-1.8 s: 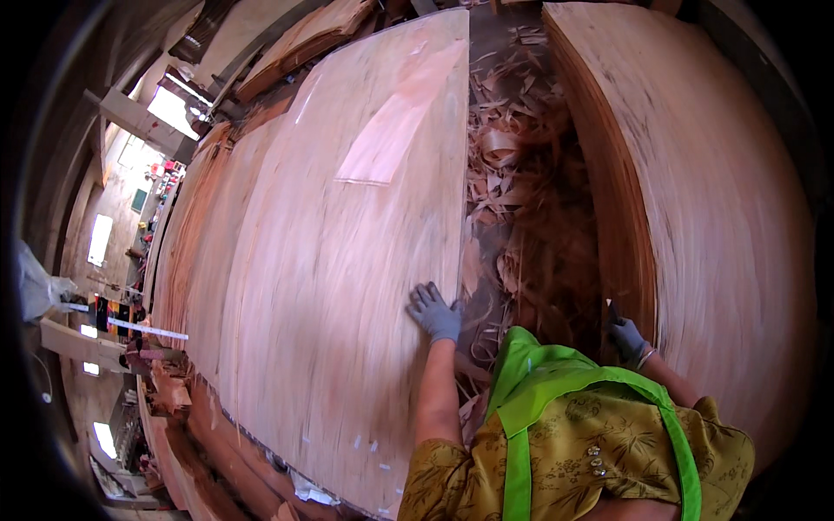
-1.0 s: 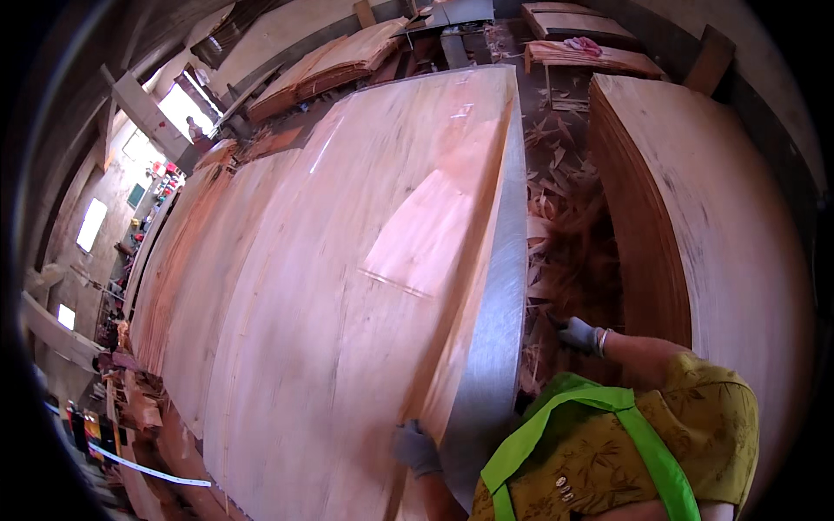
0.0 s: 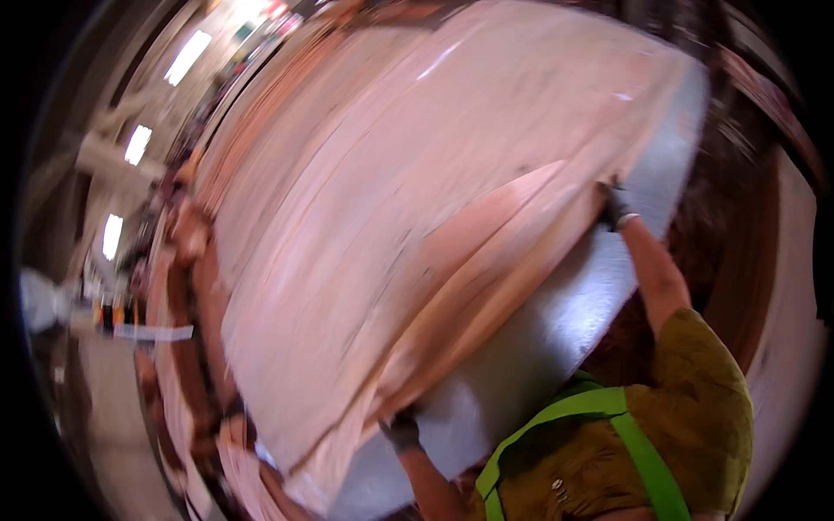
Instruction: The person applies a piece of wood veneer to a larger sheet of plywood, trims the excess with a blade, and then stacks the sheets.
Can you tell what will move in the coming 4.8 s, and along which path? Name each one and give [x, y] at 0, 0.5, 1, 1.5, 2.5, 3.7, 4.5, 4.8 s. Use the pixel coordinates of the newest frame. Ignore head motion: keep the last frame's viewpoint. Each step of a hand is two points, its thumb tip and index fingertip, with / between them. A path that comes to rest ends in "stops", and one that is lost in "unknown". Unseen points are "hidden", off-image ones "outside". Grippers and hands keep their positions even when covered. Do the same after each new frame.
large veneer sheet: [430, 215] [396, 238] [384, 245] [361, 292] [421, 225] [430, 280] [433, 296] [404, 351]
tapered veneer offcut: [482, 219] [482, 219] [482, 219] [482, 219] [482, 219] [482, 219] [482, 219] [578, 276]
black utility knife: [607, 195] [611, 200] [627, 220] [638, 179] [606, 267] [650, 291] [612, 296] [640, 280]
left hand: [377, 415]/[392, 396] [359, 435]/[358, 429] [358, 441]/[355, 435] [382, 440]/[381, 432] [352, 442]/[357, 443] [363, 511]/[363, 511] [468, 480]/[460, 470] [447, 485]/[436, 472]
right hand: [604, 179]/[597, 185] [596, 185]/[593, 186] [616, 200]/[615, 199] [624, 162]/[617, 166] [591, 257]/[594, 263] [637, 292]/[637, 296] [607, 281]/[606, 295] [631, 277]/[622, 282]

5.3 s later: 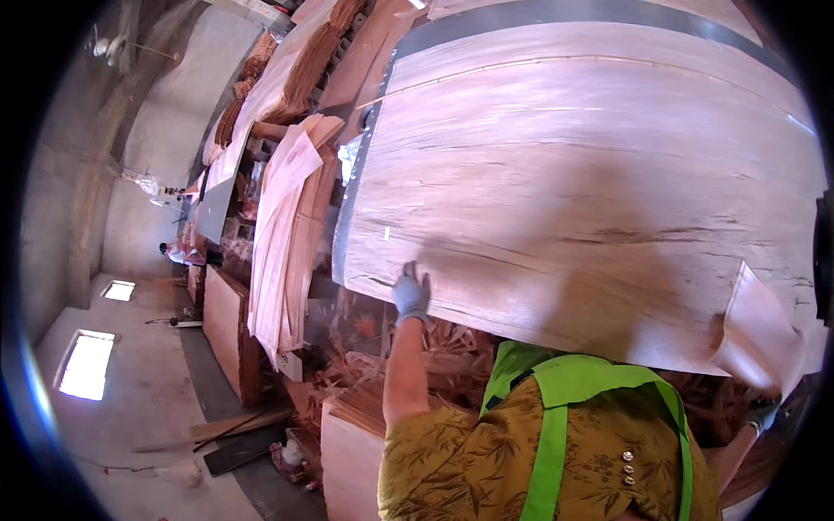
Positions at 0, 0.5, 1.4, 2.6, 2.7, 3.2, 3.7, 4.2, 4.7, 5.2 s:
large veneer sheet: [586, 195] [518, 188] [588, 177] [507, 194] [494, 195] [466, 191] [475, 188] [544, 184] [523, 170] [535, 163]
tapered veneer offcut: [758, 332] [739, 398] [639, 400] [640, 416] [643, 423] [639, 403] [652, 402] [629, 406] [638, 412] [648, 410]
black utility knife: [771, 409] hidden [647, 513] outside outside [661, 509] [671, 507] [644, 509] outside [694, 500]
left hand: [427, 275]/[412, 262] [359, 213]/[352, 218] [357, 194]/[362, 194] [370, 210]/[369, 200] [376, 206]/[374, 207] [362, 209]/[362, 211] [363, 214]/[365, 210] [359, 204]/[361, 208] [356, 205]/[349, 199] [384, 205]/[372, 192]
right hand: [778, 394]/[773, 388] [745, 481]/[745, 476] [663, 494]/[657, 496] [663, 497]/[666, 501] [661, 507]/[666, 512] [674, 488]/[662, 489] [682, 475]/[677, 474] [655, 490]/[648, 492] [669, 508]/[658, 507] [704, 482]/[709, 483]

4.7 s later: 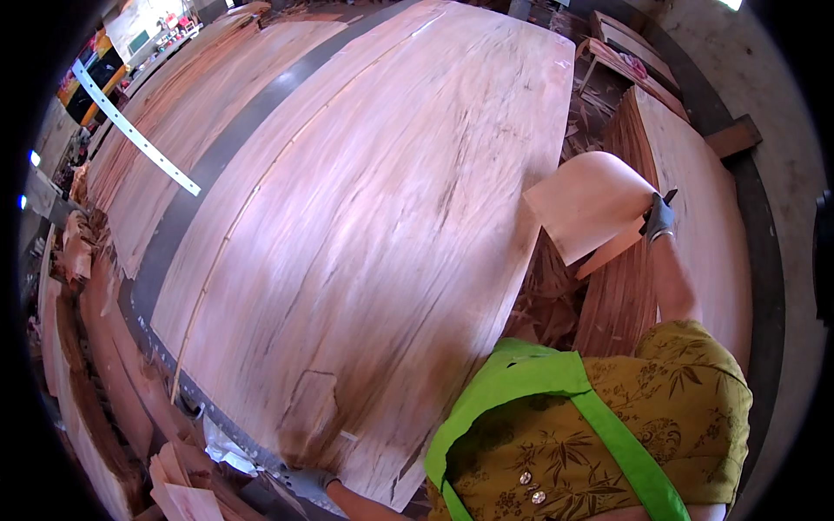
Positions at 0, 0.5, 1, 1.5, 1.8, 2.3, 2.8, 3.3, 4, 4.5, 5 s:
large veneer sheet: [384, 228] [364, 192] stops
tapered veneer offcut: [593, 204] [589, 196] [520, 111] [262, 410] [335, 518] outside outside outside outside outside outside
black utility knife: [666, 201] [651, 167] [523, 194] [574, 442] hidden hidden outside outside outside outside outside
left hand: [291, 467]/[280, 472] [304, 438]/[282, 443] [427, 351]/[368, 324] [359, 472]/[360, 467] outside outside outside outside outside outside outside
right hand: [655, 190]/[655, 199] [640, 161]/[641, 159] [516, 212]/[506, 178] [523, 494]/[498, 501] unknown

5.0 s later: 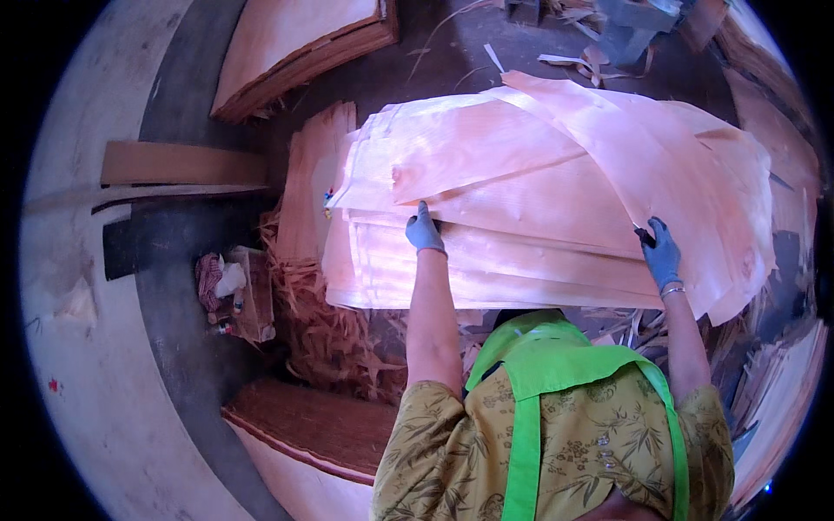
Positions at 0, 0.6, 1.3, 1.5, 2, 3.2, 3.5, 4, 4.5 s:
tapered veneer offcut: [619, 150] [657, 189] [657, 189] [657, 189] [657, 189] hidden hidden hidden hidden
long rectangular veneer strip: [521, 215] [536, 238] [570, 298] [595, 311] [524, 306] [573, 497] outside outside outside
black utility knife: [645, 237] [654, 287] [660, 302] [672, 304] [626, 298] outside outside outside outside
left hand: [417, 208]/[420, 215] [381, 266]/[388, 259] [258, 392]/[231, 368] [239, 391]/[217, 359] [203, 332]/[195, 294] [819, 236]/[811, 226] unknown
right hand: [643, 236]/[648, 219] [652, 279]/[641, 283] [671, 292]/[654, 291] [687, 297]/[663, 287] [634, 278]/[623, 288] outside outside outside outside

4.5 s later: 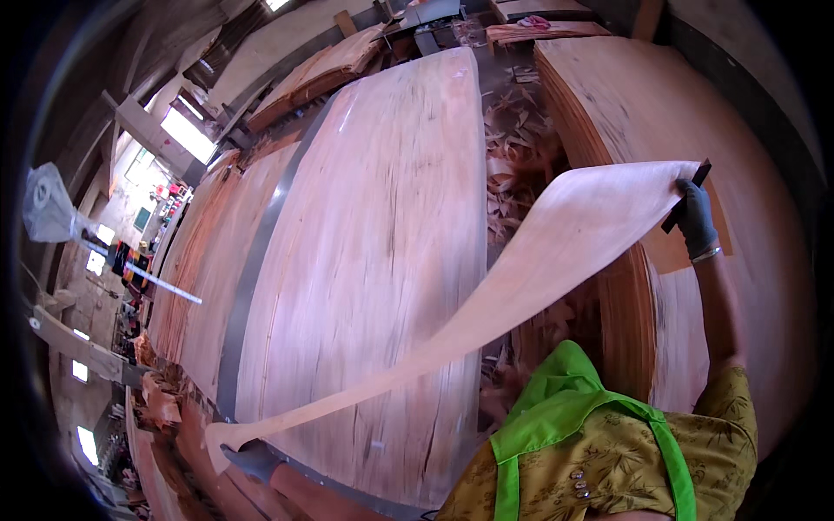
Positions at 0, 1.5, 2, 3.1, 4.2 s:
long rectangular veneer strip: [502, 300] [442, 71] [405, 55] [408, 115] [419, 167]
black utility knife: [691, 190] [484, 41] [431, 38] [446, 100] [455, 110]
left hand: [232, 441]/[227, 433] [286, 285]/[285, 289] [300, 258]/[297, 269] [405, 304]/[403, 316] [400, 250]/[394, 262]
right hand: [679, 180]/[674, 182] [475, 40]/[476, 41] [424, 38]/[425, 39] [435, 102]/[440, 103] [451, 102]/[453, 104]

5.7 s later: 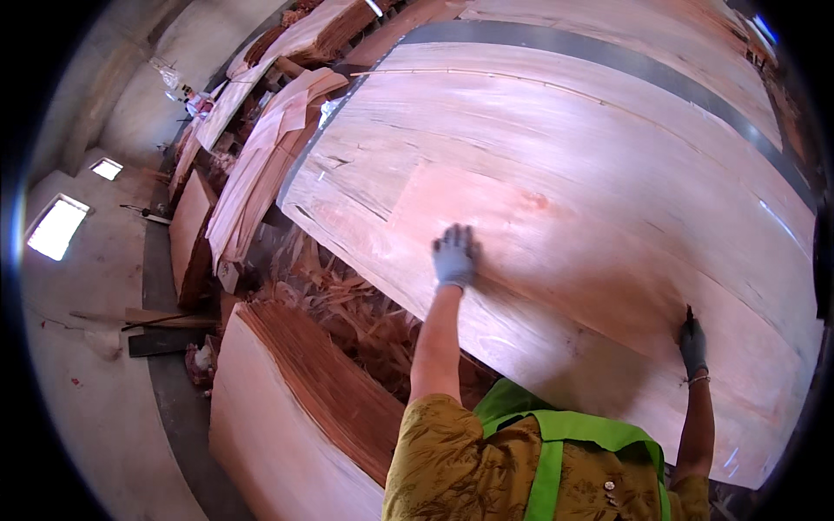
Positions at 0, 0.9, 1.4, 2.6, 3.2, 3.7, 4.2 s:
long rectangular veneer strip: [567, 267] [566, 308] stops
black utility knife: [689, 319] [422, 181] [445, 181] [624, 239] [680, 272] [729, 305] [744, 315]
left hand: [474, 246]/[464, 228] [428, 199]/[421, 186] [437, 195]/[427, 175] [506, 202]/[500, 177] [601, 242]/[606, 219] [677, 273]/[682, 245] [719, 309]/[731, 289]
right hand: [685, 321]/[684, 317] [431, 185]/[433, 182] [455, 185]/[461, 185] [628, 246]/[635, 250] [687, 281]/[685, 280] [735, 315]/[735, 315] [747, 326]/[745, 321]

